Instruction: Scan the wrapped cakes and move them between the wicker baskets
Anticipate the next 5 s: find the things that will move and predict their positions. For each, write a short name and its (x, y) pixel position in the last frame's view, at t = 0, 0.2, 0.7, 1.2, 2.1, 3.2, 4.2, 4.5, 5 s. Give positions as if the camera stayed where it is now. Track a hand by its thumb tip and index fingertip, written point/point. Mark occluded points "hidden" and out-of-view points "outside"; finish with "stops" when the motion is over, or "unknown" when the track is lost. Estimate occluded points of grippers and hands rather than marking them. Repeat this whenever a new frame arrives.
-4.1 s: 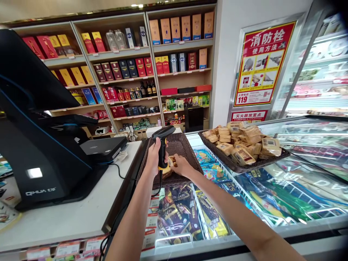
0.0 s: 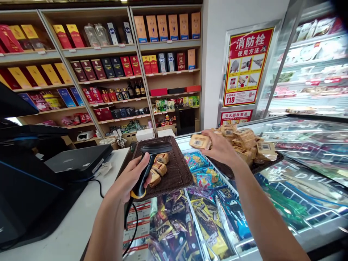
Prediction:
black and yellow barcode scanner: (149, 160) (153, 160) (148, 161) (145, 160) (146, 161) (138, 158) (150, 162) (149, 162) (145, 161)
wrapped square cake: (200, 142) (191, 144) (183, 159) (171, 162) stops
wrapped square cake: hidden hidden hidden (201, 136) (180, 146) (145, 169) hidden hidden hidden
wrapped square cake: hidden hidden hidden hidden hidden hidden (190, 150) (183, 155) (173, 145)
left hand: (152, 153)/(149, 168) (157, 153)/(156, 169) (153, 153)/(150, 168) (151, 152)/(147, 167) (149, 153)/(145, 169) (145, 153)/(143, 165) (159, 159)/(151, 171) (156, 158)/(151, 170) (151, 156)/(146, 168)
right hand: (203, 148)/(202, 134) (195, 152)/(191, 137) (186, 164)/(185, 152) (196, 142)/(198, 134) (186, 153)/(185, 141) (181, 161)/(179, 158) (191, 153)/(192, 145) (186, 156)/(188, 150) (180, 159)/(179, 152)

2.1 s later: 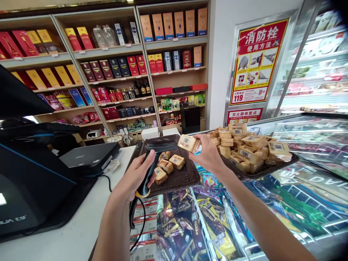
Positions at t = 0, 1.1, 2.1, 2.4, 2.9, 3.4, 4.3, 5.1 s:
black and yellow barcode scanner: (153, 158) (146, 155) (158, 159) (157, 159) (152, 157) (152, 156) (161, 161) (152, 158)
wrapped square cake: (188, 143) (153, 166) hidden hidden hidden hidden hidden hidden
wrapped square cake: hidden hidden (197, 148) (191, 152) (179, 143) stops
wrapped square cake: hidden hidden hidden hidden hidden (256, 136) (206, 143) (176, 166)
left hand: (156, 150)/(153, 166) (152, 150)/(151, 161) (166, 156)/(158, 168) (164, 155)/(158, 167) (158, 153)/(153, 165) (163, 158)/(152, 165) (168, 155)/(164, 169) (159, 152)/(155, 165)
right hand: (192, 151)/(192, 139) (187, 159)/(185, 156) (198, 151)/(198, 144) (193, 154)/(194, 148) (186, 158)/(184, 150) (250, 141)/(263, 135) (205, 149)/(210, 136) (182, 168)/(181, 161)

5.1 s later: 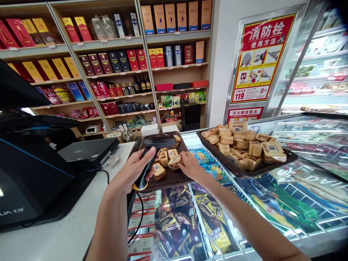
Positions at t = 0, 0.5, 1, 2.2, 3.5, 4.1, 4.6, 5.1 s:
black and yellow barcode scanner: (151, 153) (154, 152) (155, 154) (147, 150) (177, 165) (130, 181) (183, 160) (194, 163)
wrapped square cake: (175, 162) (167, 155) (167, 155) hidden hidden hidden hidden hidden
wrapped square cake: (273, 150) (273, 150) hidden (169, 167) hidden hidden hidden hidden
wrapped square cake: hidden hidden hidden hidden (199, 146) (157, 172) hidden hidden
left hand: (158, 147)/(154, 161) (162, 150)/(154, 160) (163, 150)/(156, 161) (157, 145)/(153, 156) (183, 161)/(180, 174) (139, 174)/(138, 184) (194, 158)/(186, 168) (206, 161)/(197, 169)
right hand: (181, 164)/(180, 158) (241, 137)/(245, 131) (260, 137)/(281, 128) (172, 160)/(172, 150) (203, 158)/(202, 140) (157, 170)/(157, 158) (247, 145)/(257, 138) (254, 142)/(258, 138)

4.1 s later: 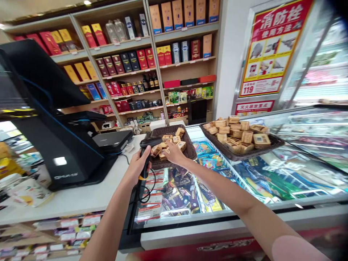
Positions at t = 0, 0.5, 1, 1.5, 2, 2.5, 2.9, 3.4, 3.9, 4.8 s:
black and yellow barcode scanner: (146, 152) (181, 140) (189, 142) (182, 147) (155, 150) (165, 144) (185, 140) (186, 144) (183, 147) (147, 153)
wrapped square cake: hidden hidden (244, 125) (206, 141) (180, 140) (182, 142) hidden hidden hidden hidden
wrapped square cake: (262, 140) (262, 140) (262, 140) (262, 140) (262, 140) (262, 140) (255, 135) (219, 136) (202, 142) (165, 140)
left hand: (152, 146)/(151, 155) (189, 137)/(184, 146) (196, 140)/(192, 147) (188, 146)/(185, 153) (160, 145)/(160, 153) (170, 141)/(168, 150) (192, 138)/(188, 146) (193, 143)/(189, 150) (188, 148)/(185, 156) (150, 148)/(153, 156)
right hand: (164, 152)/(164, 143) (239, 134)/(249, 128) (240, 129)/(245, 126) (206, 140)/(206, 142) (183, 139)/(185, 140) (200, 138)/(201, 132) (257, 143)/(265, 135) (220, 142)/(225, 132) (203, 146)/(205, 137) (165, 141)/(167, 138)

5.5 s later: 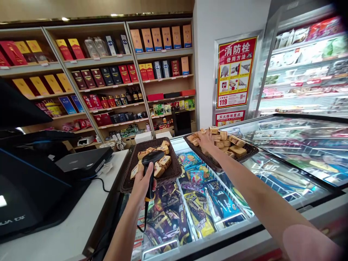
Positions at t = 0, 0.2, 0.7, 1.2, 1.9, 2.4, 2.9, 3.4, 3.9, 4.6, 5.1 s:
black and yellow barcode scanner: (150, 165) (152, 166) (157, 170) (157, 176) (128, 178) (135, 176) (152, 163) (156, 168) (159, 170) (138, 171) (139, 170)
wrapped square cake: hidden (202, 134) (187, 151) (175, 161) (144, 156) (142, 149) stops
wrapped square cake: hidden hidden hidden hidden hidden hidden (205, 141) (190, 145) (182, 158) (161, 157) (161, 155)
left hand: (154, 162)/(153, 171) (156, 162)/(154, 173) (163, 169)/(162, 177) (162, 175)/(161, 183) (129, 172)/(136, 181) (136, 172)/(142, 180) (157, 159)/(156, 168) (159, 165)/(160, 174) (163, 170)/(164, 177) (141, 167)/(146, 174) (140, 166)/(145, 172)
right hand: (198, 138)/(199, 135) (202, 137)/(201, 133) (192, 159)/(192, 153) (183, 167)/(179, 162) (148, 160)/(148, 153) (163, 152)/(160, 148) (203, 142)/(209, 137) (192, 152)/(195, 141) (186, 165)/(186, 154) (163, 165)/(164, 153) (161, 157)/(161, 152)

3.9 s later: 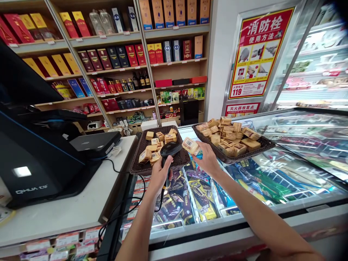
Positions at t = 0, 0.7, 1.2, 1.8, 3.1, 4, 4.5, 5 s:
black and yellow barcode scanner: (168, 155) (146, 155) (147, 153) (157, 153) (175, 164) (147, 154) (151, 154) (161, 154)
wrapped square cake: (190, 146) (169, 144) (168, 141) hidden hidden hidden hidden hidden
wrapped square cake: hidden hidden hidden (198, 125) (202, 150) (165, 142) (162, 136) (166, 135)
left hand: (172, 155)/(172, 162) (150, 151)/(154, 158) (150, 150)/(153, 157) (160, 152)/(162, 160) (178, 164)/(174, 173) (148, 150)/(153, 158) (152, 151)/(158, 159) (163, 151)/(166, 159)
right hand: (194, 153)/(195, 142) (170, 151)/(172, 140) (168, 144)/(168, 139) (194, 129)/(203, 120) (200, 162)/(198, 143) (170, 151)/(169, 139) (168, 140)/(165, 137) (203, 132)/(203, 129)

